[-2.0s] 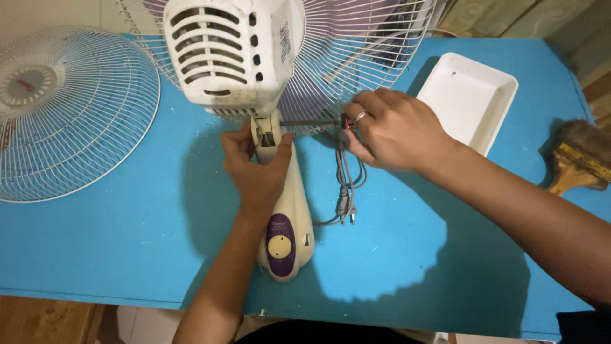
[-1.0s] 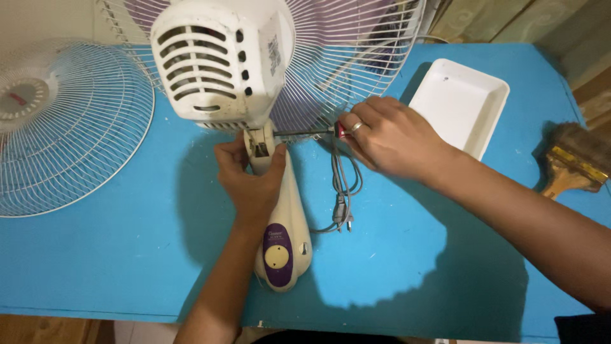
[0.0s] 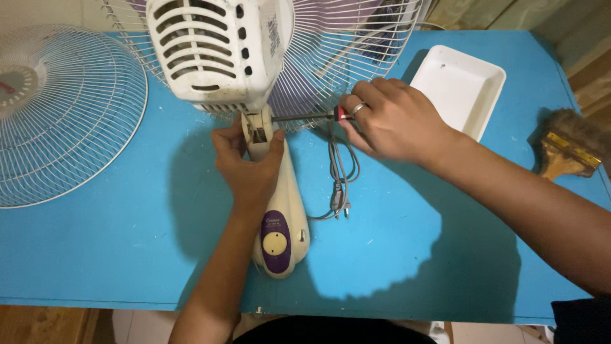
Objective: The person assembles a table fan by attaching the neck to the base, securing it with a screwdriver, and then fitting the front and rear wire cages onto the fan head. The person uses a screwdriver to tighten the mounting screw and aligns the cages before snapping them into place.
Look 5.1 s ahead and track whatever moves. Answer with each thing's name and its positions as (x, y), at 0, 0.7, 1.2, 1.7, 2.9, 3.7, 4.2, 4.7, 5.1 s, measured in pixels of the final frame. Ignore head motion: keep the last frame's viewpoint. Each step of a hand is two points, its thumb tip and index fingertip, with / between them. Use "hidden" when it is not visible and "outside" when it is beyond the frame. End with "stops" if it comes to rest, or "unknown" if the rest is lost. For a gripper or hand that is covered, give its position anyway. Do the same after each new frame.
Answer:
white table fan: (257, 115) (259, 113) (257, 112) (258, 113) (258, 113) (259, 116) (259, 117) (261, 121) (263, 127)
right hand: (347, 124)/(351, 106) (342, 126)/(348, 106) (350, 124)/(349, 100) (343, 123)/(351, 102) (340, 121)/(343, 103) (342, 107)/(349, 102) (342, 114)/(346, 108) (339, 118)/(336, 109) (344, 119)/(328, 105)

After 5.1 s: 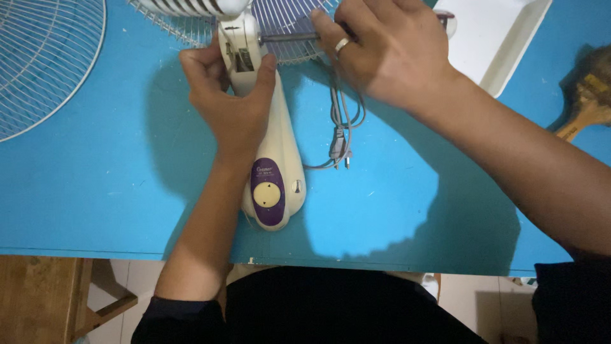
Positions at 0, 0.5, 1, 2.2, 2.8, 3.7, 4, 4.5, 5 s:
right hand: (349, 41)/(329, 19) (338, 38)/(334, 30) (331, 49)/(333, 37) (367, 41)/(363, 16) (354, 42)/(371, 29) (358, 49)/(367, 34) (351, 36)/(354, 15) (355, 35)/(351, 0) (359, 26)/(364, 14)

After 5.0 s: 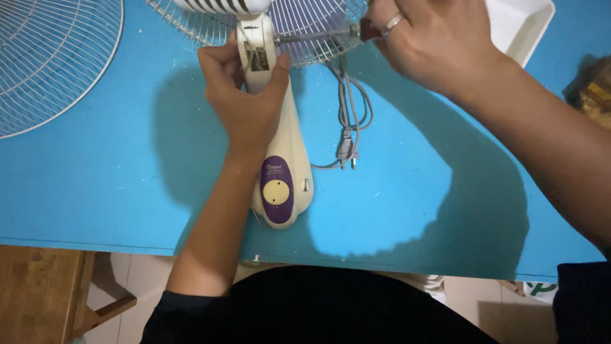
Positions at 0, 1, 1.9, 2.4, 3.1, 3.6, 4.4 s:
white table fan: (257, 52) (256, 40) (246, 6) (245, 7) (248, 4) stops
screwdriver with stars-and-stripes handle: (367, 31) (368, 35) (363, 33) (367, 16) (369, 16) (365, 27) outside
metal mounting bolt: (278, 39) (273, 32) outside (263, 1) outside stops
left hand: (285, 59)/(243, 53) (279, 59)/(239, 26) (266, 25)/outside stops
right hand: (378, 31)/(384, 20) (399, 34)/(405, 8) (393, 35)/(400, 13) (406, 31)/outside (391, 33)/outside (399, 28)/outside (453, 0)/(418, 0)

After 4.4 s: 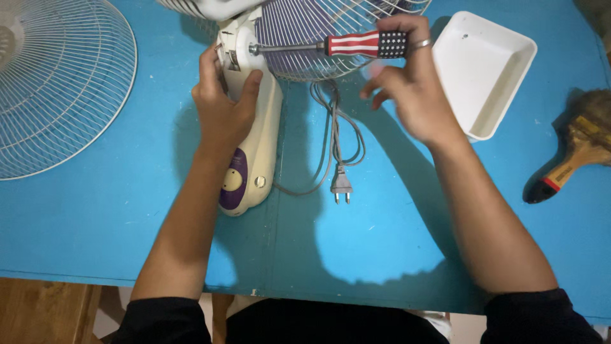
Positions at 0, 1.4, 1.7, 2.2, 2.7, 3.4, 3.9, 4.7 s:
screwdriver with stars-and-stripes handle: (340, 45) (329, 75) (330, 71) (334, 77) (338, 69) (347, 130) stops
right hand: (402, 44)/(378, 45) (355, 80)/(358, 62) (360, 79)/(362, 48) (346, 83)/(354, 62) (334, 85)/(352, 57) (315, 129)/(327, 111) (258, 46)/(265, 70) (259, 59)/(266, 54)

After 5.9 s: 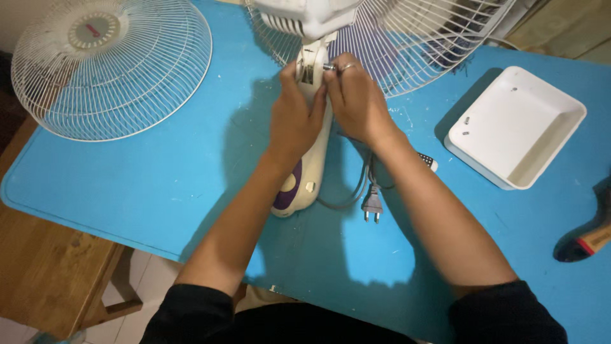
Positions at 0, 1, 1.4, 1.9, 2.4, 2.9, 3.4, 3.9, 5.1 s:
white table fan: (313, 65) (320, 63) (320, 66) (323, 71) (320, 76) (328, 73) (334, 66) (343, 62) (338, 80)
metal mounting bolt: (328, 67) (333, 68) (334, 67) (334, 65) (334, 62) (343, 68) (343, 68) hidden hidden
left hand: (323, 87)/(298, 60) (323, 87)/(302, 46) (328, 82)/(307, 53) (326, 82)/(308, 54) (325, 81)/(307, 54) (329, 77)/(340, 58) (340, 72)/(344, 61) (342, 79)/(342, 70) (338, 95)/(338, 62)
right hand: (328, 67)/(335, 73) (334, 74)/(342, 73) (334, 74)/(340, 79) (337, 70)/(343, 78) (338, 72)/(340, 81) (382, 121)/(392, 120) (364, 147)/(372, 127) (325, 98)/(353, 67) (318, 102)/(331, 76)

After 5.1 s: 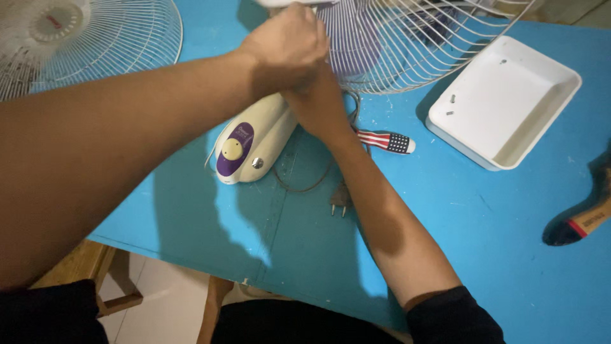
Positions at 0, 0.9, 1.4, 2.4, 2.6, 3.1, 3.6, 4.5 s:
left hand: (303, 74)/(300, 37) (279, 56)/(286, 44) (298, 58)/(299, 49) (293, 47)/(294, 39) (300, 53)/(301, 38) (298, 60)/(301, 43) (297, 57)/(295, 47) (300, 53)/(300, 41)
right hand: (281, 82)/(293, 53) (275, 79)/(290, 55) (274, 78)/(286, 53) (277, 84)/(292, 68) (272, 84)/(293, 62) (278, 86)/(298, 64) (273, 82)/(285, 61) (276, 82)/(294, 63)

